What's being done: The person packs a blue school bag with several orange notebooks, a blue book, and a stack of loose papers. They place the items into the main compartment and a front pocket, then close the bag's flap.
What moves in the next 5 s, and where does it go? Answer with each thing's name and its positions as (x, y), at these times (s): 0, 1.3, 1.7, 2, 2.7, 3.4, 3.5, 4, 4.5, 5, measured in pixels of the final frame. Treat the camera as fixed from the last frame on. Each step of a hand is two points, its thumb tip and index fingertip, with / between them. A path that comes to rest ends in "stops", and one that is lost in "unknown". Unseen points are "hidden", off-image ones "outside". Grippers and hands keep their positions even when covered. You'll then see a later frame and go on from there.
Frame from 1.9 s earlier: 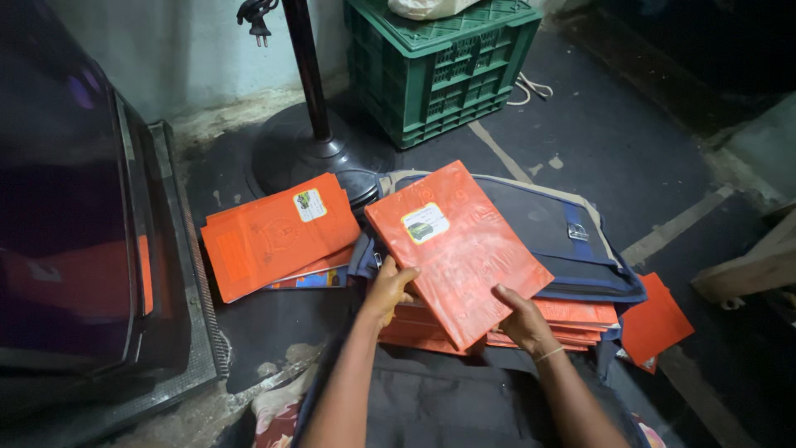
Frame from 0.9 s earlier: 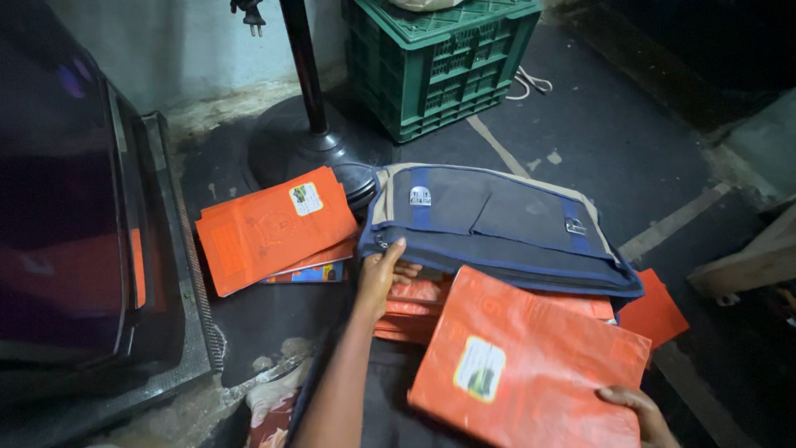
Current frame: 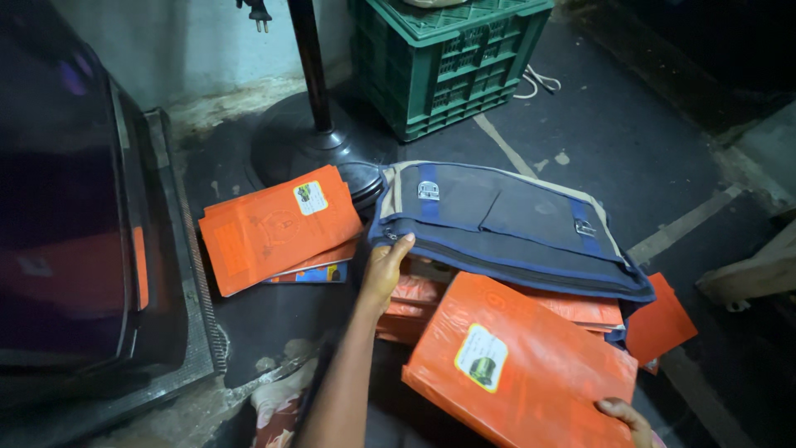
orange notebook with green picture label: (520, 367) (446, 312) (445, 288) (438, 291) (434, 283) (419, 276) (419, 267) (435, 276) (439, 276) (443, 277)
left hand: (409, 237)/(423, 248) (409, 239)/(414, 267) (410, 243)/(414, 271) (409, 238)/(412, 268) (409, 241)/(392, 271) (399, 244)/(375, 264) (396, 237)/(381, 259) (385, 244)/(386, 248) (390, 252)/(391, 255) (397, 255)/(392, 262)
right hand: (604, 401)/(575, 381) (443, 336)/(437, 333) (427, 282)/(417, 273) (425, 325)/(429, 343) (422, 327)/(419, 283) (439, 290)/(430, 261) (440, 285)/(434, 254) (444, 322)/(451, 311) (457, 314)/(460, 302) (443, 295)/(436, 290)

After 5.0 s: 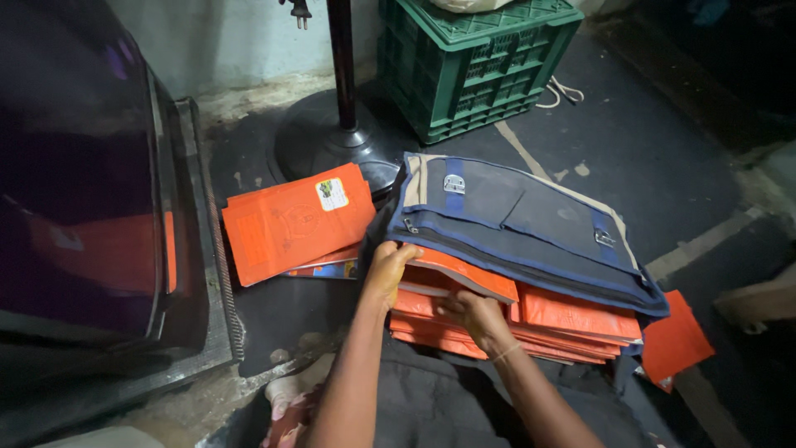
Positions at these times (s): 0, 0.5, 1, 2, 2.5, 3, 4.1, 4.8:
orange notebook with green picture label: (463, 275) (462, 272) (458, 269) (445, 261) (452, 273) (461, 286) stops
small thick orange notebook: hidden (437, 287) (489, 360) (485, 344) (492, 332) (572, 348) (591, 315) (589, 314)
blue school bag: (522, 239) (521, 237) (517, 233) (522, 232) (524, 233) (530, 237) (539, 240) (526, 238)
left hand: (418, 250)/(412, 257) (414, 248)/(414, 249) (406, 251)/(398, 243) (410, 231)/(421, 236) (414, 227)/(427, 234) (412, 232)/(425, 239) (416, 235)/(426, 234) (443, 254)/(455, 270)
right hand: (459, 294)/(452, 289) (468, 290)/(467, 280) (573, 355)/(565, 362) (557, 330)/(532, 330) (549, 337)/(534, 332) (620, 375)/(602, 361) (572, 342)/(592, 329) (545, 327)/(553, 295)

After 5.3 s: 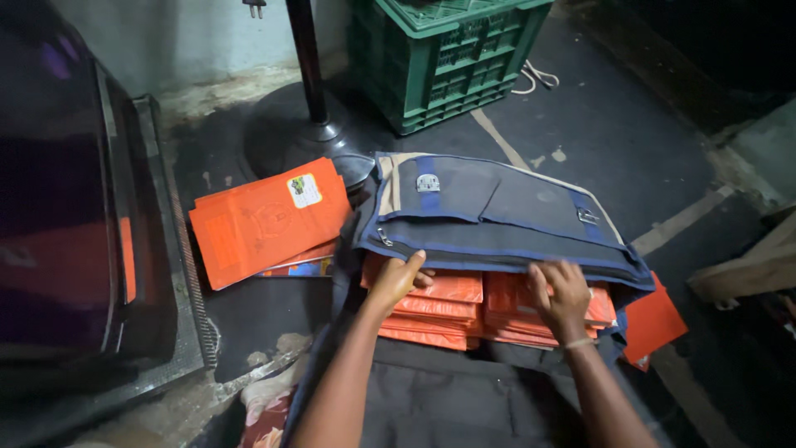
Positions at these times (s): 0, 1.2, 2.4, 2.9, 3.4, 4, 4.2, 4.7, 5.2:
long orange notebook with green picture label: (270, 223) (269, 223) (368, 191) (531, 335) (476, 365) (433, 298) (431, 287) (429, 284) (428, 281)
left hand: (423, 253)/(428, 279) (283, 243)/(289, 248) (337, 221)/(333, 221) (436, 258)/(446, 294) (402, 231)/(404, 265) (401, 228)/(403, 260) (402, 229)/(403, 260) (404, 232)/(407, 262) (409, 239)/(405, 268)
right hand: (533, 270)/(536, 266) (492, 227)/(517, 201) (533, 216)/(510, 207) (570, 304)/(547, 287) (502, 339)/(482, 330) (473, 254)/(477, 249) (472, 238)/(482, 229) (402, 316)/(411, 277) (408, 299)/(412, 268)

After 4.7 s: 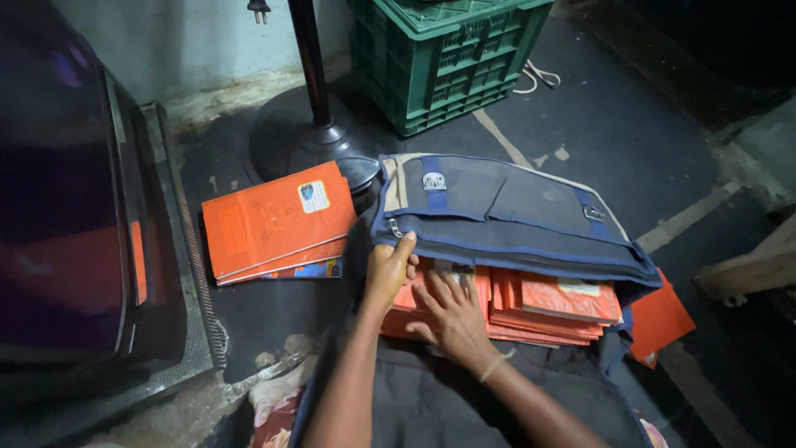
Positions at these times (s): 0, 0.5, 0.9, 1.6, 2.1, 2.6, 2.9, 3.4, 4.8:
long orange notebook with green picture label: (438, 286) (436, 284) (441, 288) (425, 275) stops
orange notebook with blue picture label: (279, 219) (279, 219) (279, 219) (279, 219) (268, 206) (264, 195) (257, 184) (254, 188) (301, 177)
left hand: (412, 235)/(415, 265) (417, 242)/(413, 271) (409, 243)/(408, 270) (286, 241)/(298, 238) (284, 232)/(302, 229) (283, 226)/(298, 227) (269, 219)/(243, 228) (230, 254)/(206, 267) (291, 219)/(292, 222)
right hand: (411, 319)/(419, 279) (417, 302)/(420, 271) (421, 302)/(427, 271) (489, 228)/(514, 202) stops

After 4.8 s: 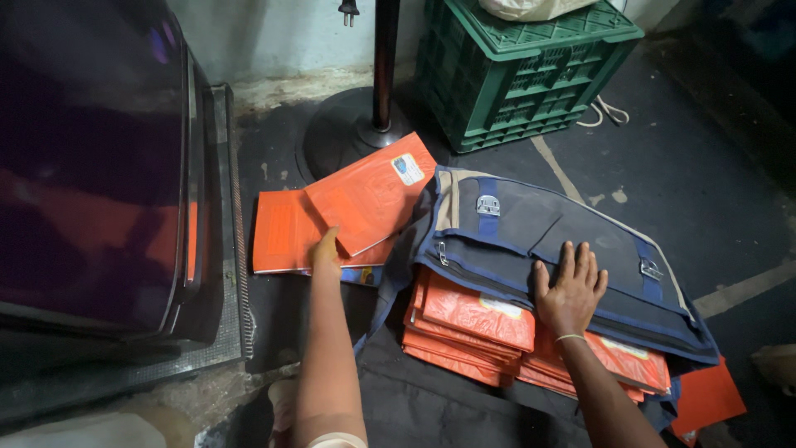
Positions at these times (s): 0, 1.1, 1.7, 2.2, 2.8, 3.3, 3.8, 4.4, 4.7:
orange notebook with blue picture label: (372, 194) (371, 190) (376, 152) (561, 313) (551, 382) (549, 374) (482, 351) (477, 307) (475, 309)
left hand: (336, 219)/(336, 221) (357, 216)/(343, 205) (370, 184)/(357, 164) (465, 279)/(475, 245) (455, 265)/(447, 301) (460, 249)/(457, 272) (457, 250)/(463, 267) (452, 256)/(459, 276) (427, 237)/(447, 249)
right hand: (539, 264)/(570, 243) (539, 265)/(569, 243) (537, 265)/(568, 244) (700, 330)/(647, 296) (644, 415)/(629, 395) (606, 412)/(592, 400) (496, 389)/(480, 379) (482, 310)/(446, 325) (493, 328)/(516, 295)

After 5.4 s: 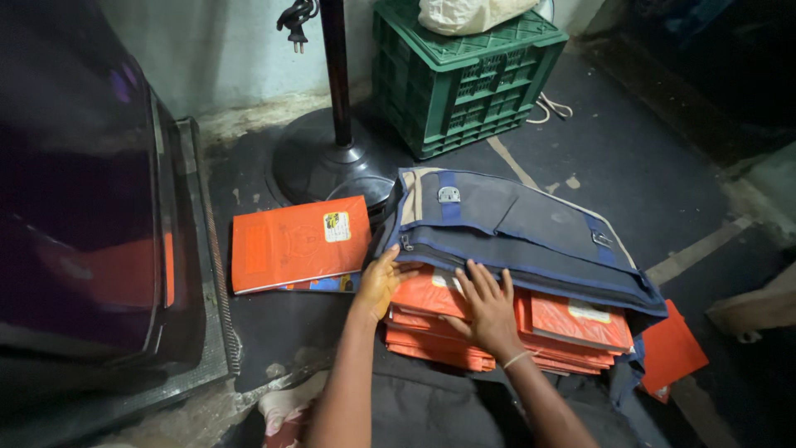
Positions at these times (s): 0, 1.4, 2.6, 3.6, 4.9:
orange notebook with yellow picture label: (301, 244) (301, 244) (294, 208) (510, 338) (524, 387)
left hand: (395, 247)/(410, 251) (289, 279)/(297, 271) (290, 231)/(278, 228) (446, 278)/(449, 274) (430, 248)/(424, 269)
right hand: (445, 318)/(455, 274) (434, 288)/(447, 268) (434, 287)/(446, 268) (554, 314)/(530, 302) (554, 395)/(532, 374)

